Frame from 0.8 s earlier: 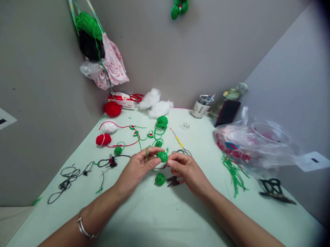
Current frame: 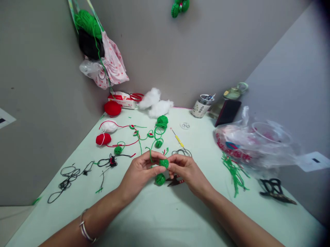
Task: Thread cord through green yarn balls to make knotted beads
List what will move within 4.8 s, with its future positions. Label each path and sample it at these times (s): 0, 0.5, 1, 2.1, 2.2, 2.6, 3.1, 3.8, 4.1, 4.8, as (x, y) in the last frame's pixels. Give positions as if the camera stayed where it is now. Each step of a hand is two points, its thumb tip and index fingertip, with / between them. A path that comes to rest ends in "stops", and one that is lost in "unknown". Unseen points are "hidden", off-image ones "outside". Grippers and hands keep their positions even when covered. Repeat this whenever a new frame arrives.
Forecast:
left hand: (166, 166)/(165, 161) (167, 166)/(166, 161) (162, 159)/(160, 157) (164, 161)/(162, 163) stops
right hand: (164, 164)/(166, 167) (166, 165)/(164, 158) (218, 109)/(224, 107) (221, 115)/(234, 114) (223, 116)/(236, 115) (227, 132)/(224, 133) (225, 120)/(223, 119) (229, 122)/(224, 120) (228, 122)/(223, 120) (228, 124)/(222, 123)

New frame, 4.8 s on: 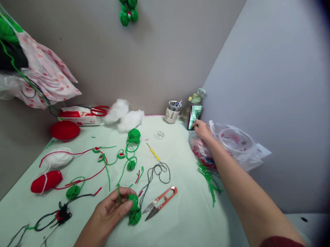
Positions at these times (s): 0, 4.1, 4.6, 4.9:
green crocheted ball: (133, 202) (129, 195) stops
left hand: (134, 197)/(133, 195) (130, 196)/(127, 188) stops

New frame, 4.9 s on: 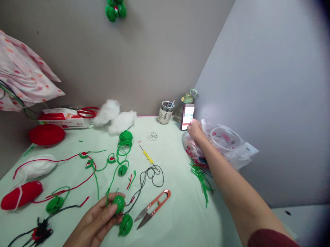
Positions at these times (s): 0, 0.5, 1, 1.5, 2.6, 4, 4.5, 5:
green crocheted ball: (119, 204) (121, 205) (129, 222) (127, 228) (125, 243) outside outside outside
black cord: (151, 176) (151, 176) (151, 176) (149, 182) (182, 197) (220, 188) outside (160, 210)
left hand: (119, 205)/(118, 197) (120, 204)/(122, 198) (130, 226)/(134, 216) (133, 239)/(134, 217) outside/(137, 226) outside outside/(98, 239) outside/(117, 235)
right hand: (190, 126)/(188, 127) (181, 128)/(178, 128) (130, 213)/(131, 214) (137, 224)/(134, 227) (237, 165)/(232, 166) (294, 168)/(284, 177) outside (131, 190)/(129, 198)

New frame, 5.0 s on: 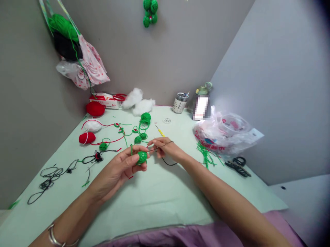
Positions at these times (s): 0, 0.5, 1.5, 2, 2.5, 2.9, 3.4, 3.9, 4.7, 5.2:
green crocheted ball: (142, 157) (159, 176) (152, 180) (148, 169) (149, 169) (151, 173) (155, 177) (156, 177) (144, 171) (130, 165)
black cord: (169, 162) (180, 166) (160, 170) (179, 173) (174, 174) (180, 171) (181, 170) (182, 170) (177, 171) (174, 180)
metal sewing needle: hidden hidden hidden hidden (164, 184) (156, 181) (159, 183) (162, 182) hidden hidden
left hand: (141, 155)/(146, 150) (161, 179)/(163, 173) (154, 185)/(154, 180) (152, 175)/(150, 164) (153, 174)/(148, 163) (156, 177)/(150, 167) (158, 178)/(151, 174) (160, 181)/(155, 174) (147, 176)/(151, 170) (130, 170)/(133, 160)
right hand: (151, 143)/(148, 149) (190, 147)/(183, 155) (166, 165)/(164, 174) (167, 199)/(150, 192) (169, 184)/(166, 186) (160, 185)/(157, 187) (159, 184)/(158, 191) (160, 184)/(160, 189) (227, 149)/(226, 159) (226, 142)/(211, 137)

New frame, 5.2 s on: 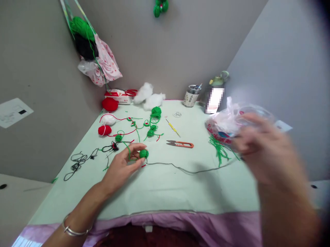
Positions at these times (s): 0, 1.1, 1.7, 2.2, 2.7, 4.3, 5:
green crocheted ball: (144, 154) (158, 160) (160, 162) (160, 164) (164, 168) (156, 163) (160, 167)
black cord: (186, 170) (171, 175) (165, 185) (164, 186) (164, 185) (189, 169) (214, 173)
metal sewing needle: hidden hidden (167, 168) (167, 170) (168, 172) (205, 150) (168, 169)
left hand: (144, 158)/(146, 149) (160, 166)/(156, 158) (161, 167)/(162, 159) (162, 168)/(162, 160) (167, 171)/(164, 164) (157, 167)/(159, 158) (162, 172)/(162, 162)
right hand: (243, 132)/(227, 127) (193, 176)/(180, 158) (176, 176)/(169, 172) (176, 176)/(168, 175) (170, 172)/(169, 177) (214, 153)/(210, 152) (184, 170)/(171, 173)

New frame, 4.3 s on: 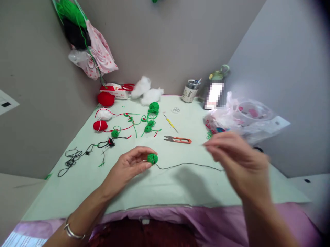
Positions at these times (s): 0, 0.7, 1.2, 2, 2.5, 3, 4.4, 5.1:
green crocheted ball: (152, 158) (157, 163) (159, 167) (156, 165) (135, 147) (139, 153) (160, 166) (154, 158)
black cord: (186, 164) (212, 168) (209, 166) (204, 165) (196, 167) (188, 170) (195, 166) (169, 164)
metal sewing needle: (203, 145) (165, 164) (165, 170) hidden hidden hidden (169, 157) (175, 162)
left hand: (153, 163)/(155, 154) (158, 168)/(159, 158) (160, 172)/(160, 162) (161, 169)/(162, 164) (136, 150)/(137, 146) (142, 156)/(141, 148) (160, 171)/(163, 162) (154, 160)/(153, 152)
right hand: (212, 148)/(208, 147) (181, 165)/(168, 168) (170, 166)/(165, 168) (169, 170)/(158, 167) unknown

